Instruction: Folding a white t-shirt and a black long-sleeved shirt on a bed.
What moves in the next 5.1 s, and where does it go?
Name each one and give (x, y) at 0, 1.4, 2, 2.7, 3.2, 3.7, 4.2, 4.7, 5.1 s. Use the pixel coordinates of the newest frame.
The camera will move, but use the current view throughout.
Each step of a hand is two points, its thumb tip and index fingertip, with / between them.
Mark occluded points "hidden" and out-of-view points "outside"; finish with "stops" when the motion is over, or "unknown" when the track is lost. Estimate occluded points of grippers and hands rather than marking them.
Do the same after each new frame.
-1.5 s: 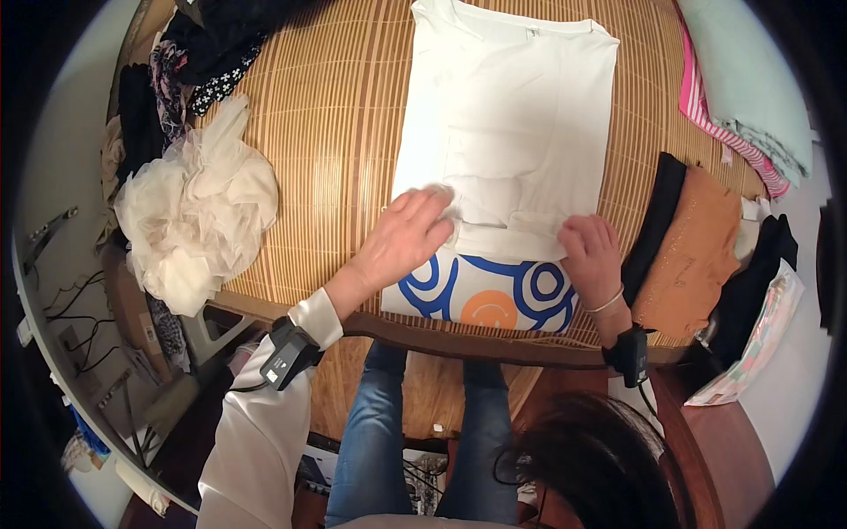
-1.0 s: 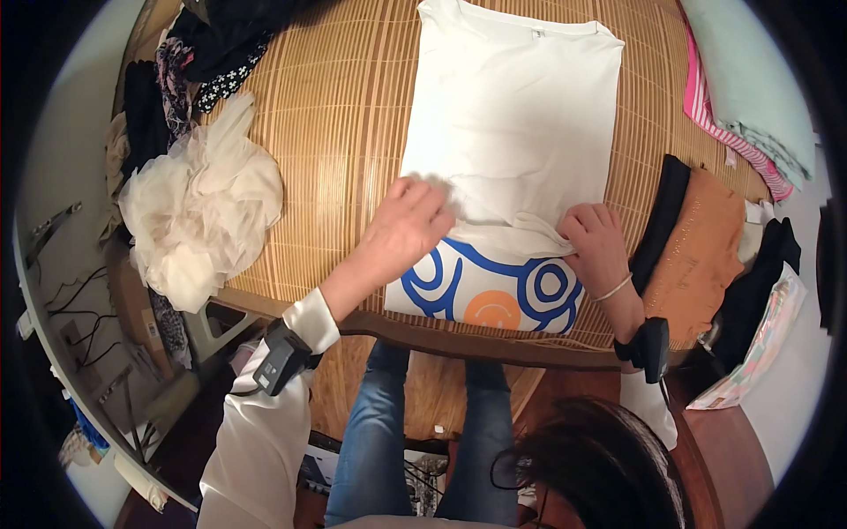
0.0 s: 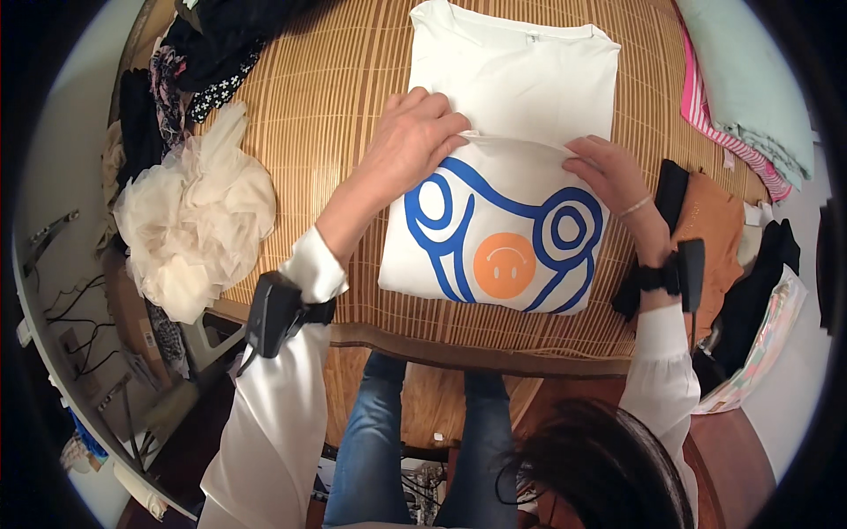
white t-shirt with blue print: (503, 159) (497, 236) (510, 165) (483, 180) (489, 191) (479, 190) (472, 197) (483, 282) (496, 204)
left hand: (460, 147)/(462, 126) (446, 322)/(459, 301) (428, 181)/(444, 185) (392, 200)/(399, 196) (403, 206)/(370, 164) (432, 197)/(384, 145) (397, 269)/(416, 227) (363, 237)/(369, 207) (411, 172)/(383, 124)
right hand: (570, 167)/(566, 148) (540, 380)/(532, 365) (647, 121)/(614, 133) (589, 206)/(579, 198) (580, 223)/(611, 194) (560, 155)/(593, 126) (535, 286)/(542, 241) (631, 264)/(628, 258) (626, 177)/(645, 159)

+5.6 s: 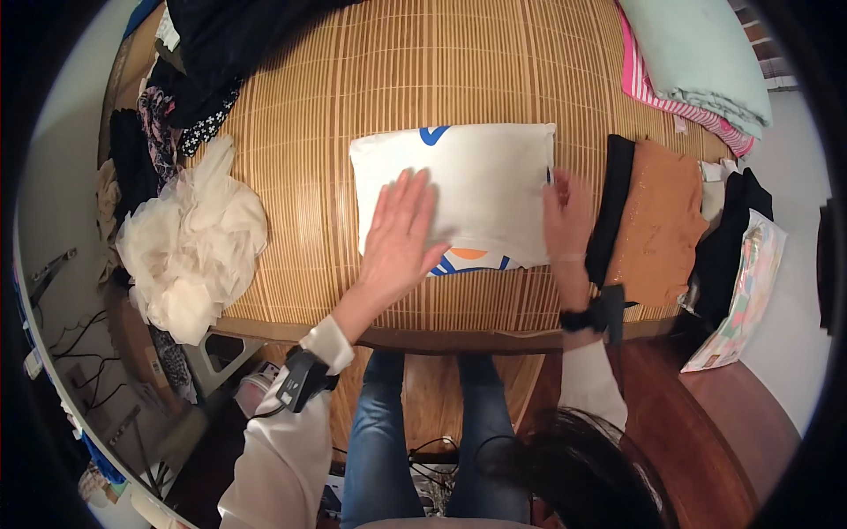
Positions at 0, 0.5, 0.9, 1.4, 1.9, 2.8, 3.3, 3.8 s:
left hand: (438, 249)/(425, 185) (529, 239)/(523, 185) (512, 229)/(504, 172) (387, 178)/(353, 148) (367, 139)/(368, 133) (360, 145)/(363, 140) (416, 180)/(389, 133) (346, 132)/(348, 133)
right hand: (532, 189)/(541, 166) (545, 132)/(546, 116) (553, 127)/(560, 104) (495, 172)/(505, 129) (524, 130)/(519, 113) (534, 127)/(534, 118) (496, 163)/(509, 123) (535, 127)/(537, 108)

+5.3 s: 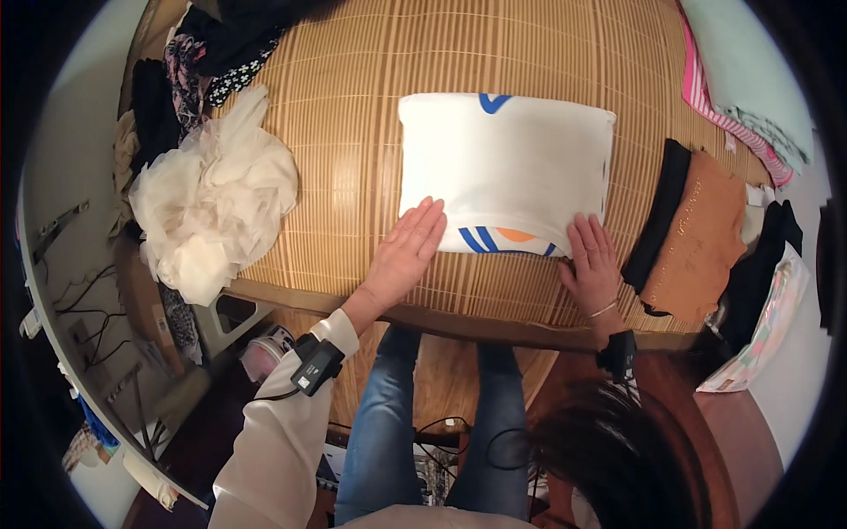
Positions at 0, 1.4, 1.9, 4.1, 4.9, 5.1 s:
white t-shirt with blue print: (503, 172) outside outside (777, 305) stops
left hand: (423, 246)/(443, 217) outside outside (482, 137)/(492, 149) (205, 241)/(164, 228) (211, 220)/(170, 204)
right hand: (562, 263)/(569, 224) outside outside (741, 377)/(742, 372) (584, 338)/(590, 326) (585, 338)/(593, 323)

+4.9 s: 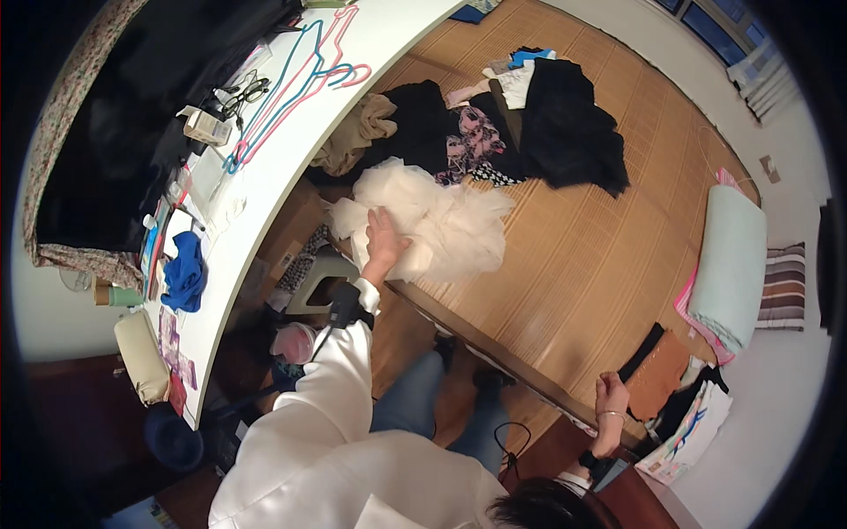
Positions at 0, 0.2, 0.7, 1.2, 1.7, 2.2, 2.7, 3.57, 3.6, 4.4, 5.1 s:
cream tulle garment: (421, 222) (419, 226) (468, 254) (424, 247) (409, 247) stops
black long-sleeved shirt: (418, 123) (418, 123) (418, 123) (418, 123) (415, 127) (554, 222) (580, 290) (643, 327) (642, 331) (640, 346) (652, 301)
left hand: (407, 243)/(380, 207) (412, 232)/(388, 196) (469, 254)/(476, 236) (409, 234)/(415, 219) (399, 174)/(391, 148) (532, 261)/(548, 244) (521, 290)/(539, 267) (622, 265)/(627, 252) (623, 263)/(630, 252) (715, 384)/(716, 354) (619, 179)/(613, 168)
right hand: (602, 381)/(605, 377) (600, 385)/(604, 380) (544, 325)/(550, 311) (491, 314)/(505, 288) (522, 322)/(530, 309) (582, 267)/(564, 250) (622, 268)/(605, 255) (712, 355)/(697, 339) (713, 359)/(698, 342) (649, 369)/(653, 331) (761, 279)/(762, 266)

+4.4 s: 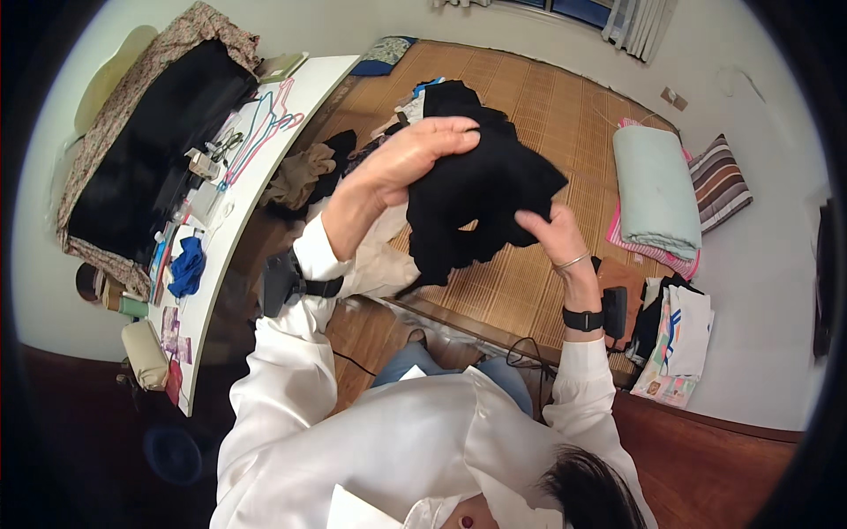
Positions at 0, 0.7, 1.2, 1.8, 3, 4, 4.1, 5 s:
black long-sleeved shirt: (476, 192) (526, 199) (555, 150) (528, 255) (520, 262) (499, 251) (512, 250) (531, 265)
left hand: (473, 140)/(489, 140) (449, 123)/(445, 120) (480, 146)/(490, 130) (457, 308)/(459, 304) (457, 321)/(447, 322) (446, 311)/(442, 309) (444, 295)/(440, 290) (488, 323)/(491, 313)
right hand: (516, 222)/(514, 202) (602, 132)/(604, 126) (663, 197)/(655, 181) (542, 345)/(539, 337) (540, 223)/(539, 224) (521, 159)/(524, 164) (564, 159)/(566, 163) (626, 245)/(626, 247)

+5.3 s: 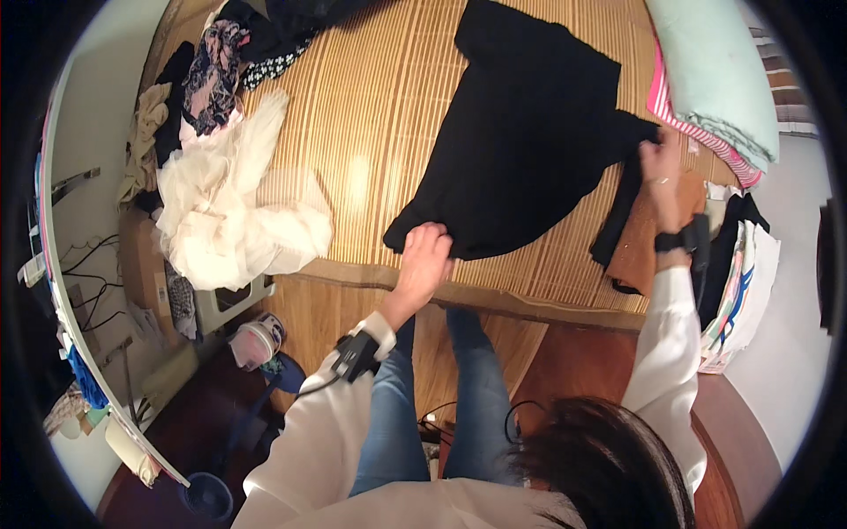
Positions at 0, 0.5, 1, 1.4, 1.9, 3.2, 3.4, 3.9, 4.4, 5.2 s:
black long-sleeved shirt: (516, 139) (421, 158) (271, 127) hidden (431, 147) (437, 166) (434, 172) (434, 169) (401, 136) (453, 142)
left hand: (446, 257)/(450, 236) (247, 304)/(233, 248) unknown
right hand: (645, 142)/(658, 129) (502, 197)/(496, 176) (604, 194)/(616, 146) unknown

